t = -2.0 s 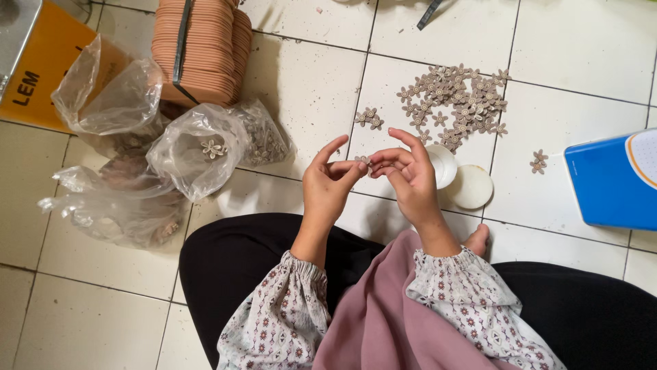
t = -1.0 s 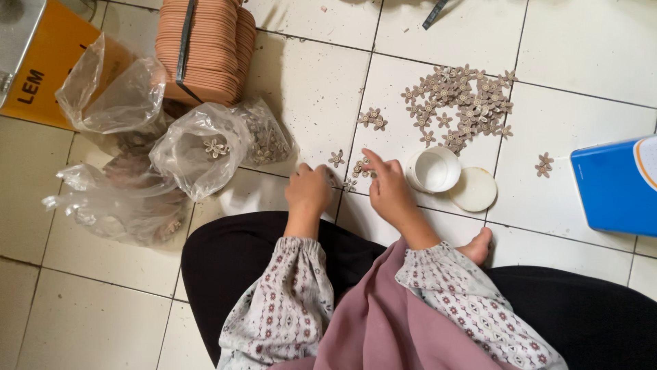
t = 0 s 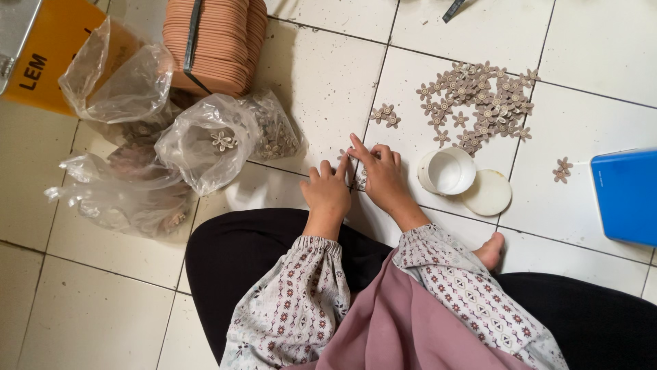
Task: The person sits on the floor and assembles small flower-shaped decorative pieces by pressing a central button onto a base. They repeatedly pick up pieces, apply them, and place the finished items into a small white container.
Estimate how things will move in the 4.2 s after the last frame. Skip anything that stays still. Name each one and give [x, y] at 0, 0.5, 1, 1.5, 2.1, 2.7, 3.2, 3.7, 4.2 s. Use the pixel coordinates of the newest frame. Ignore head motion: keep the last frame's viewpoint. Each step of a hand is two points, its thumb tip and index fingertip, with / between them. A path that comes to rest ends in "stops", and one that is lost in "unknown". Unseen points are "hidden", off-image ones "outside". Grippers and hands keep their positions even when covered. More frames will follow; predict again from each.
small taupe flower piece: [345, 155] [344, 155] [345, 155] [348, 154] [352, 150] [371, 131] stops
small taupe flower piece: [335, 176] [335, 176] [335, 176] [335, 176] [335, 176] [338, 170] [341, 164] [355, 161] [348, 155]
left hand: [340, 190]/[343, 156] [339, 190]/[342, 156] [339, 189]/[345, 154] [330, 177]/[321, 150] [321, 179]/[316, 170] [333, 167]/[330, 164] [344, 164]/[338, 158] [358, 159]/[358, 152] [347, 157]/[349, 144]
right hand: [368, 167]/[349, 131] [367, 165]/[350, 129] [365, 163]/[349, 128] [376, 166]/[357, 125] [371, 173]/[353, 129] [427, 132]/[433, 76] [459, 204]/[435, 172] [459, 201]/[432, 170] [460, 201]/[434, 166]

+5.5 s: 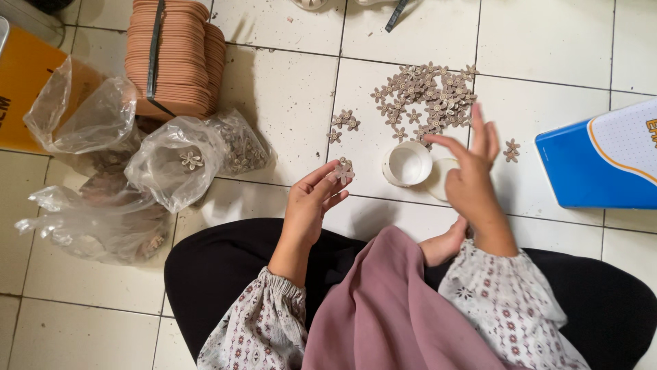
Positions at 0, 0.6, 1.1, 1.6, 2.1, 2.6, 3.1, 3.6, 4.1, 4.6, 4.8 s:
small taupe flower piece: [342, 173] [353, 174] [371, 170] [360, 169] [357, 166] [355, 166] [355, 167] [352, 166] [353, 167] [363, 170] [360, 170]
left hand: [332, 175]/[339, 163] [343, 176]/[346, 162] [361, 174]/[361, 157] [353, 172]/[352, 154] [349, 170]/[348, 155] [347, 170]/[344, 154] [345, 171]/[342, 155] [343, 170]/[341, 154] [344, 171]/[342, 154] [354, 174]/[352, 159] [352, 172]/[350, 157]
right hand: [461, 175]/[425, 142] [440, 173]/[422, 148] [407, 189]/[384, 160] [400, 194]/[364, 170] [399, 185]/[359, 167] [401, 186]/[364, 165] [432, 193]/[402, 164] [434, 186]/[408, 156] [439, 186]/[411, 166] [447, 182]/[422, 155] [441, 177]/[418, 151]

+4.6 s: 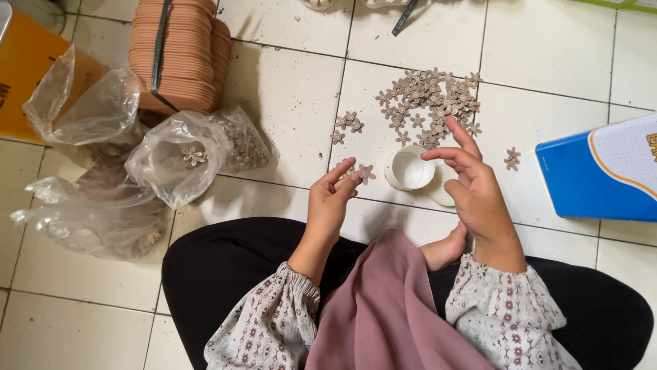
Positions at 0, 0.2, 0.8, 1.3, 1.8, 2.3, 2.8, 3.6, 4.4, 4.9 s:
small taupe flower piece: [365, 173] [363, 172] [365, 173] [365, 172] [365, 173] [364, 171] [363, 171] [355, 166] [339, 159] [350, 164]
left hand: [356, 176]/[354, 160] [355, 174]/[353, 159] [357, 175]/[355, 159] [357, 176]/[356, 159] [356, 175]/[355, 159] [356, 174]/[354, 159] [355, 175]/[353, 159] [346, 170]/[345, 153] [331, 161]/[330, 148] [341, 166]/[339, 150]
right hand: [449, 188]/[426, 160] [444, 183]/[422, 156] [438, 181]/[419, 158] [402, 198]/[369, 177] [403, 193]/[368, 173] [401, 186]/[364, 176] [400, 186]/[363, 176] [412, 175]/[407, 150] [361, 167]/[366, 140] [361, 166]/[388, 138]

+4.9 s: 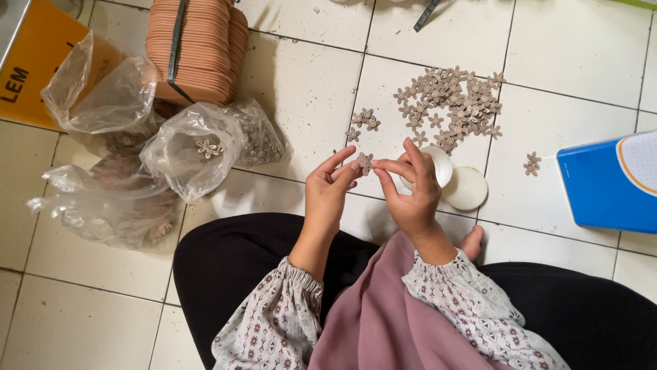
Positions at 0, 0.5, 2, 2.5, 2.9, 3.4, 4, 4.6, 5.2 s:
small taupe flower piece: [365, 162] [367, 166] [365, 170] [362, 166] [370, 174] [349, 114] stops
left hand: [356, 164]/[354, 148] [360, 168]/[359, 151] [360, 170]/[347, 149] [356, 166]/[344, 149] [368, 175]/[347, 149] [301, 147]/[311, 148] [316, 150]/[323, 151] [341, 178]/[338, 176] [351, 174]/[352, 170]
right hand: [377, 166]/[409, 139] [377, 167]/[413, 137] [401, 167]/[413, 126] [397, 168]/[401, 130] [378, 169]/[386, 139] [379, 118]/[392, 94] [457, 189]/[452, 163] [447, 199]/[418, 171] [442, 198]/[414, 170]

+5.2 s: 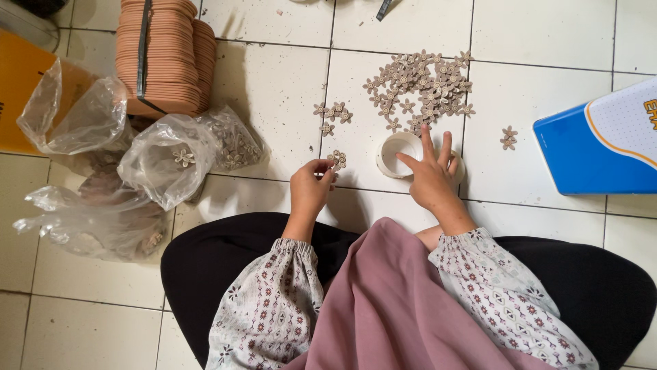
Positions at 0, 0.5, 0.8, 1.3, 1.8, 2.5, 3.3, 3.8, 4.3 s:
small taupe flower piece: [328, 175] [330, 185] [342, 180] [350, 166] [352, 161] [358, 162] [357, 162] [341, 153] [304, 141]
left hand: [332, 168]/[333, 164] [321, 188]/[325, 177] [335, 183]/[339, 174] [344, 167]/[347, 159] [344, 164]/[345, 152] [352, 166]/[348, 152] [349, 167]/[348, 152] [333, 158]/[329, 143] [298, 149]/[293, 135]
right hand: [426, 183]/[396, 158] [456, 165]/[420, 139] [426, 171]/[399, 153] [448, 160]/[422, 136] [425, 168]/[401, 149] [399, 184]/[358, 165] [398, 182]/[356, 165] [404, 166]/[397, 143] [337, 152]/[328, 127]

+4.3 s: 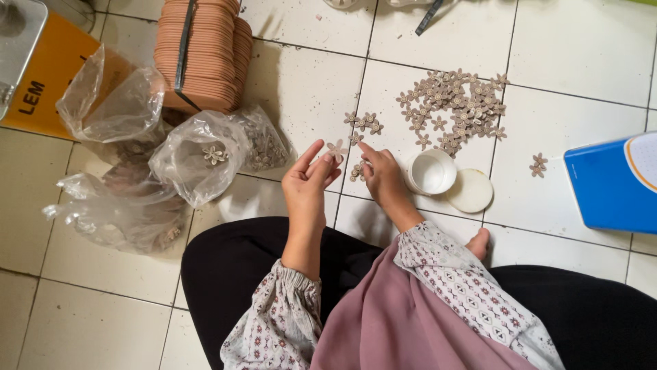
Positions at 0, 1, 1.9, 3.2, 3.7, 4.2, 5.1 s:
small taupe flower piece: [337, 150] [362, 156] [358, 158] [373, 140] stops
round white jar lid: [469, 191] [469, 191] [469, 191] [469, 191] [469, 191] [465, 182] [420, 168]
left hand: [327, 156]/[322, 142] [353, 162]/[346, 146] [342, 160]/[343, 144] [347, 161]/[329, 142] [306, 158]/[312, 144] [307, 158]/[310, 149] [331, 158]/[334, 155]
right hand: [362, 162]/[357, 136] [371, 159]/[384, 134] [404, 159]/[403, 130] [379, 145]/[395, 118] [448, 161]/[453, 134] [451, 202]/[467, 146] [401, 185]/[417, 134]

